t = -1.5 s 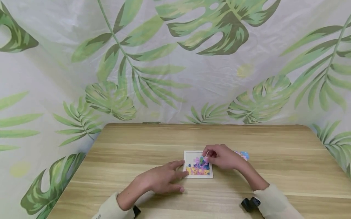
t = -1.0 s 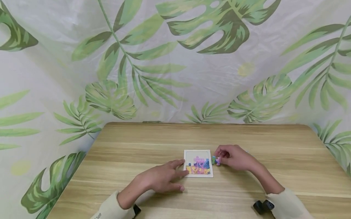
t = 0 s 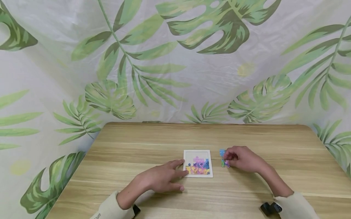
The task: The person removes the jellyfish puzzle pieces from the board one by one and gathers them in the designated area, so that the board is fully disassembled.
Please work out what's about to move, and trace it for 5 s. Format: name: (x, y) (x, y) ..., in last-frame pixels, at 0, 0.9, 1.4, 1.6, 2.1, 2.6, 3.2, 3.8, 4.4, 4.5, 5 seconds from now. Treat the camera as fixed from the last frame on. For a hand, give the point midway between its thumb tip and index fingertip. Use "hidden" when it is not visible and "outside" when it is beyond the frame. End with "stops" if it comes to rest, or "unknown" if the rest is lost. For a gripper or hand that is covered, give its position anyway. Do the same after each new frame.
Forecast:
right hand: (219, 161) (219, 161) (219, 161) (219, 161) (210, 157) (200, 158) (191, 159) stops

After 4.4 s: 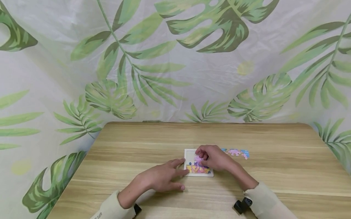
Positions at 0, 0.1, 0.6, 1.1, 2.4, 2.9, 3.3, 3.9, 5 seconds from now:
pink and purple puzzle piece: (198, 161) (198, 160) (198, 160) (199, 160) (220, 163) (237, 163) stops
right hand: (191, 159) (192, 159) (192, 158) (193, 157) (213, 158) (229, 159) stops

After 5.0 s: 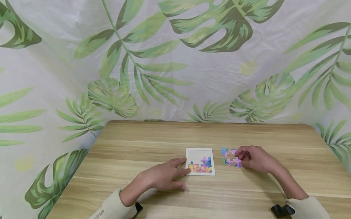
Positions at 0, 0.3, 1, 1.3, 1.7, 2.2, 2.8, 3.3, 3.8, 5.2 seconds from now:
right hand: (231, 160) (230, 160) (215, 158) (208, 159) (201, 159) (198, 159) (199, 160) stops

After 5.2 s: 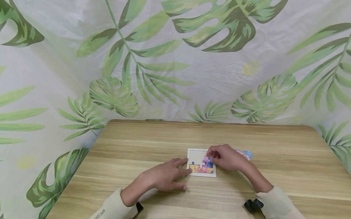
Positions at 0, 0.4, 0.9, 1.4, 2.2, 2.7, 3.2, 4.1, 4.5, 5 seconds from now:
pink and blue puzzle piece: (208, 162) (212, 159) (229, 161) (246, 163) (250, 165) (249, 165) (249, 164) hidden hidden (250, 164)
right hand: (203, 158) (207, 157) (223, 158) (239, 161) (242, 163) (243, 164) (243, 164) (228, 159) (216, 160) (200, 163)

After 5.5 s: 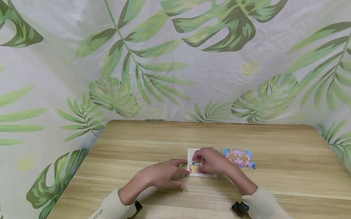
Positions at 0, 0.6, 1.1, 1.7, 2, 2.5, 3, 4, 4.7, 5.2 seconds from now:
yellow puzzle piece with blue tab: (193, 168) (193, 168) (194, 168) (194, 167) (195, 168) (205, 169) (216, 169) (231, 175) stops
right hand: (190, 165) (189, 166) (189, 166) (189, 164) (190, 164) (199, 164) (210, 165) (223, 170) stops

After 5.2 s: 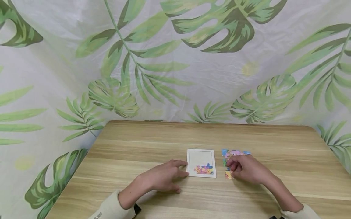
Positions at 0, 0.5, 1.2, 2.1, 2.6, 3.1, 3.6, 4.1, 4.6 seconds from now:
orange and pink puzzle piece: (201, 170) (201, 170) (201, 170) (201, 170) (202, 168) (211, 168) (228, 170) (239, 173) (241, 175)
right hand: (223, 171) (218, 167) (197, 166) (194, 168) (196, 165) (208, 165) (221, 166) (232, 169) (234, 172)

